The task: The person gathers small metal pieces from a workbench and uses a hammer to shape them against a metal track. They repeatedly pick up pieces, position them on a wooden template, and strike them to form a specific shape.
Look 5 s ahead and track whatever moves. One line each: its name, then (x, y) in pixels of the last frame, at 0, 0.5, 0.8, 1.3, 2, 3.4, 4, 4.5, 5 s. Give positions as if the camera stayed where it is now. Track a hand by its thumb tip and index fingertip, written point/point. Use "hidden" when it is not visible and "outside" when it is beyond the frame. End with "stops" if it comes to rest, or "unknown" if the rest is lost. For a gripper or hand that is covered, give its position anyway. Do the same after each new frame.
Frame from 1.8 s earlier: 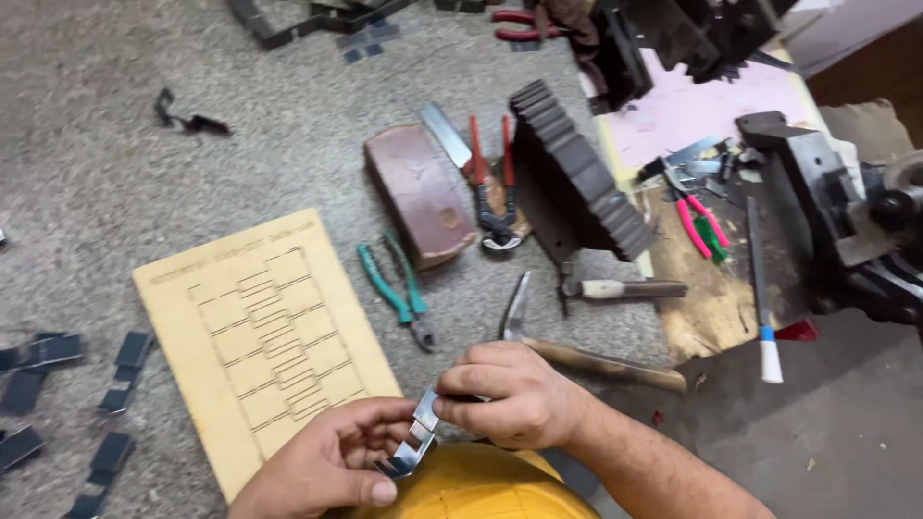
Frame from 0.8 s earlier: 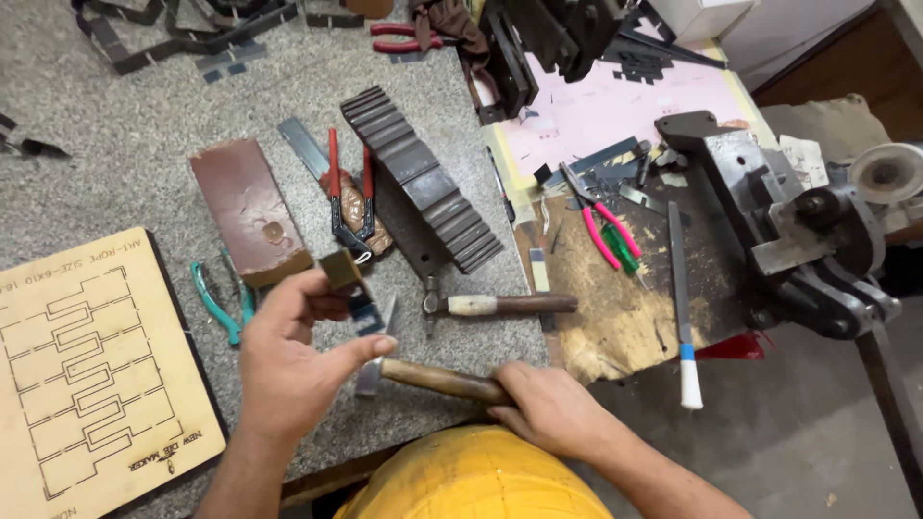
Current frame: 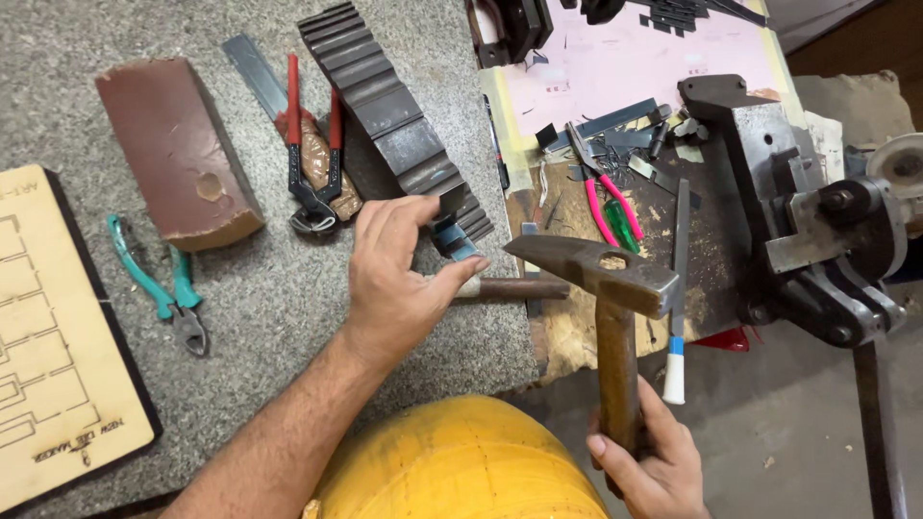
bent steel strip: (451, 228) (449, 213) (455, 215) (458, 210) (458, 213) (121, 507) (3, 446) outside outside
large wooden-handled cross-peen hammer: (616, 339) (584, 324) (598, 336) (575, 323) (591, 314) (395, 361) stops
left hand: (480, 268)/(436, 209) (481, 249)/(439, 211) (483, 249)/(440, 210) (481, 244)/(444, 205) (483, 250)/(443, 215) outside/(154, 459) outside outside outside
right hand: (599, 444)/(627, 373) (578, 424)/(617, 351) (582, 419)/(623, 351) (586, 415)/(614, 349) (593, 411)/(622, 344) (196, 516)/(122, 488) (43, 458)/(9, 444) (35, 459)/outside (38, 463)/outside

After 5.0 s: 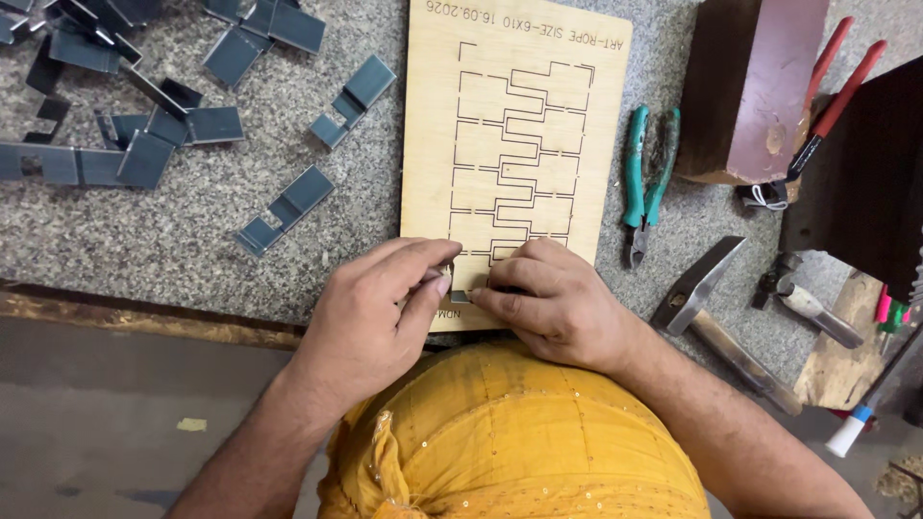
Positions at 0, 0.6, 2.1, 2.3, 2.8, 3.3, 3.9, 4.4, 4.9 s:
bent steel strip: (460, 291) (463, 296) (468, 294) (465, 307) (632, 381) (761, 345) outside (916, 281) (922, 278)
large wooden-handled cross-peen hammer: (725, 346) (725, 346) (725, 346) (725, 346) (725, 346) (710, 354) (869, 452) (908, 409) (904, 423)
left hand: (441, 282)/(453, 246) (452, 278)/(455, 262) (439, 274)/(437, 263) (419, 281)/(416, 259) (571, 405)/(600, 340) (750, 398)/(763, 331) (909, 341)/outside (898, 314)/(917, 272) (906, 310)/outside
right hand: (502, 317)/(473, 295) (501, 321)/(475, 299) (513, 300)/(510, 283) (524, 304)/(520, 295) (697, 380)/(707, 378) (734, 381)/(774, 349) (870, 500)/(848, 449) (863, 475)/outside (867, 464)/outside

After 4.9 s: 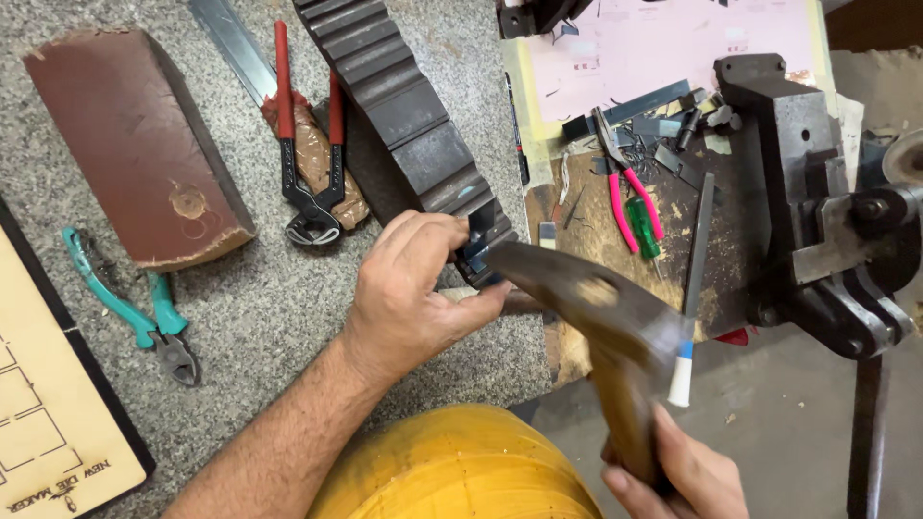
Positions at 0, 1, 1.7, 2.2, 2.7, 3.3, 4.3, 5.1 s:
bent steel strip: (480, 242) (481, 249) (141, 360) outside outside outside outside outside
large wooden-handled cross-peen hammer: (625, 392) (600, 347) (417, 381) (394, 392) stops
left hand: (500, 281)/(468, 235) (497, 283)/(465, 243) (115, 440)/(128, 340) outside/(130, 489) outside outside outside outside
right hand: (610, 461)/(656, 402) (609, 452)/(646, 387) (496, 436)/(471, 402) outside (29, 513)/outside (32, 491)/outside outside outside

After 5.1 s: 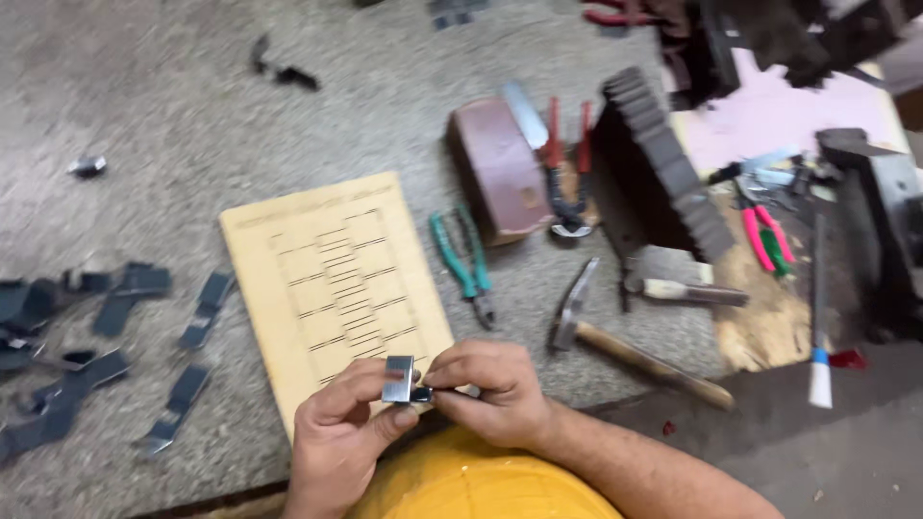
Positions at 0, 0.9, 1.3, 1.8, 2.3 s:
bent steel strip: (410, 386) (638, 199) (643, 194) stops
large wooden-handled cross-peen hammer: (630, 355) (656, 375) (756, 344) (775, 236) (747, 198)
left hand: (419, 415)/(409, 381) (630, 205)/(628, 196) (638, 201)/(619, 188) (641, 193)/(635, 188) (646, 196)/(639, 191)
right hand: (437, 392)/(432, 378) (684, 408)/(694, 376) (749, 378)/(762, 347) (775, 279)/(797, 227) (766, 240)/(757, 188)

